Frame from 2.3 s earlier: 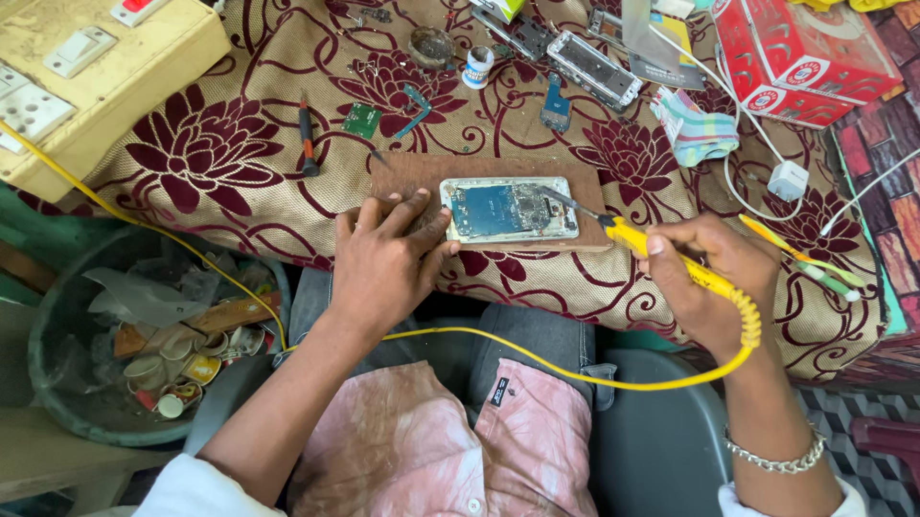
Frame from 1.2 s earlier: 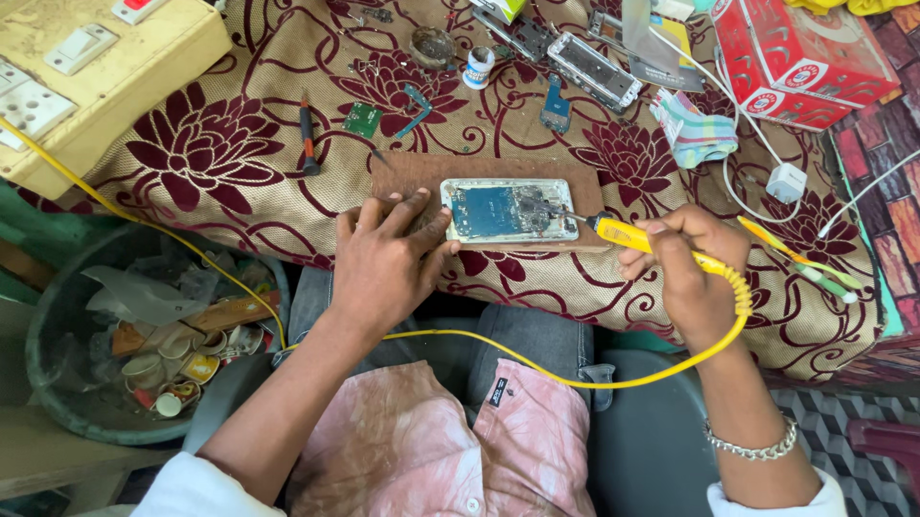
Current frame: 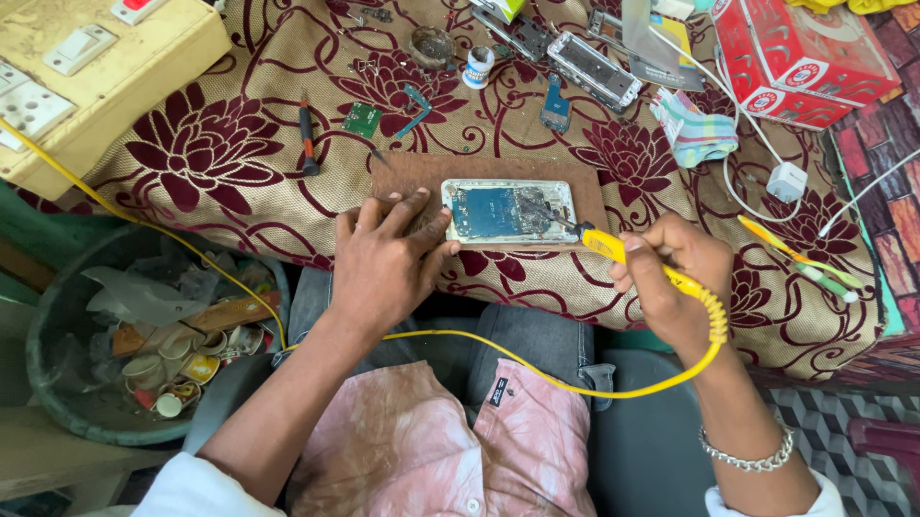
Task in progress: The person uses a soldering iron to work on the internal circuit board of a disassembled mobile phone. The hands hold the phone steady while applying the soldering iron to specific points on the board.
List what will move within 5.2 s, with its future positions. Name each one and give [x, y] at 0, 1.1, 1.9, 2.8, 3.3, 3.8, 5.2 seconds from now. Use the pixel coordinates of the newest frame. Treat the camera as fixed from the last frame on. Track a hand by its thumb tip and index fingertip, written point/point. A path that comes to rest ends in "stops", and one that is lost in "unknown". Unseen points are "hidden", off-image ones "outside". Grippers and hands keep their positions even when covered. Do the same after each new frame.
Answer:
yellow soldering iron: [615, 250] [617, 272] [632, 274] [658, 262] [651, 260] [675, 237] [678, 230]
right hand: [630, 239]/[630, 256] [633, 269]/[639, 279] [652, 265]/[660, 277] [685, 246]/[677, 263] [669, 260]/[669, 261] [703, 223]/[690, 242] [708, 216]/[694, 223]

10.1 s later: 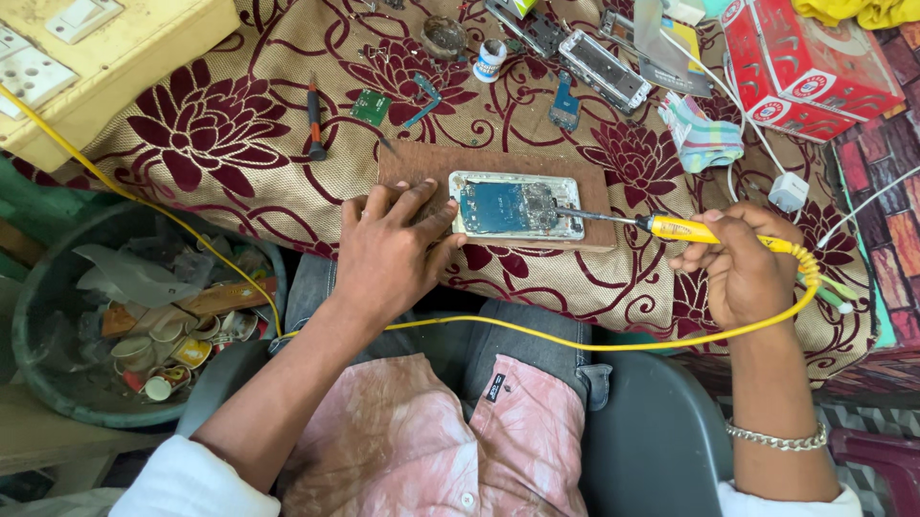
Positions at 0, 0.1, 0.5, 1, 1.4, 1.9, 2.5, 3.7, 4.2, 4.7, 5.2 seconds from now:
yellow soldering iron: [684, 228] [684, 228] [684, 229] [685, 231] [684, 232] [686, 230] [685, 232] [663, 233] [654, 239] stops
right hand: [718, 218]/[705, 223] [717, 218]/[704, 225] [721, 219]/[708, 228] [719, 219]/[707, 236] [719, 218]/[708, 228] [725, 216]/[715, 224] [718, 220]/[706, 229] [695, 220]/[679, 227] [679, 227]/[671, 238] stops

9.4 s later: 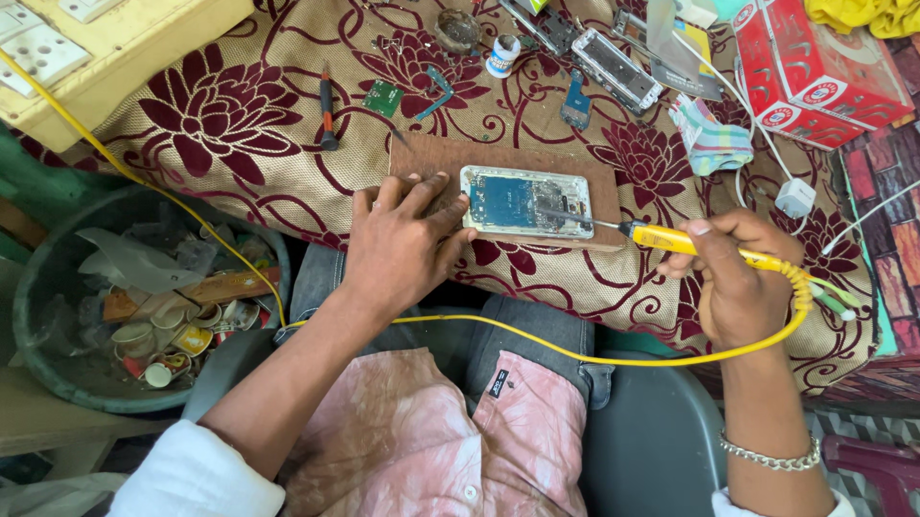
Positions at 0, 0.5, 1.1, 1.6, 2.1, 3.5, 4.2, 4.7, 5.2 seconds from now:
right hand: [698, 228]/[691, 239] [700, 227]/[689, 248] [696, 228]/[686, 245] [696, 228]/[686, 245] [696, 228]/[687, 256] stops

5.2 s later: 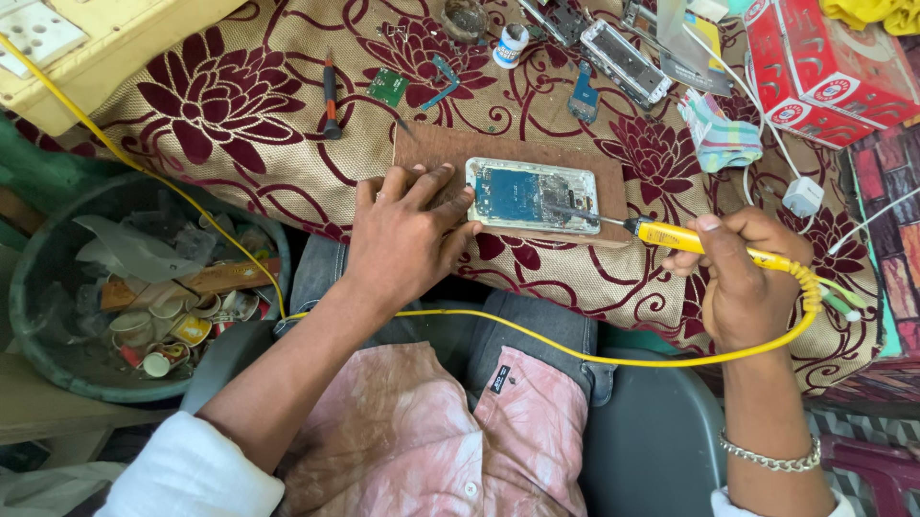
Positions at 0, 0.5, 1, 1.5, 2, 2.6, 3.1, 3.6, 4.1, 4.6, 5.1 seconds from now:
yellow soldering iron: [673, 236] [670, 240] [675, 239] [676, 239] [700, 232] [765, 189] [691, 220] [687, 222] stops
right hand: [707, 223]/[699, 256] [703, 224]/[694, 255] [706, 226]/[698, 256] [711, 225]/[705, 259] [741, 217]/[728, 245] [804, 211]/[783, 208] [740, 220]/[696, 214] [737, 220]/[693, 213] [741, 220]/[699, 214] [740, 219]/[696, 215] [702, 215]/[689, 217]

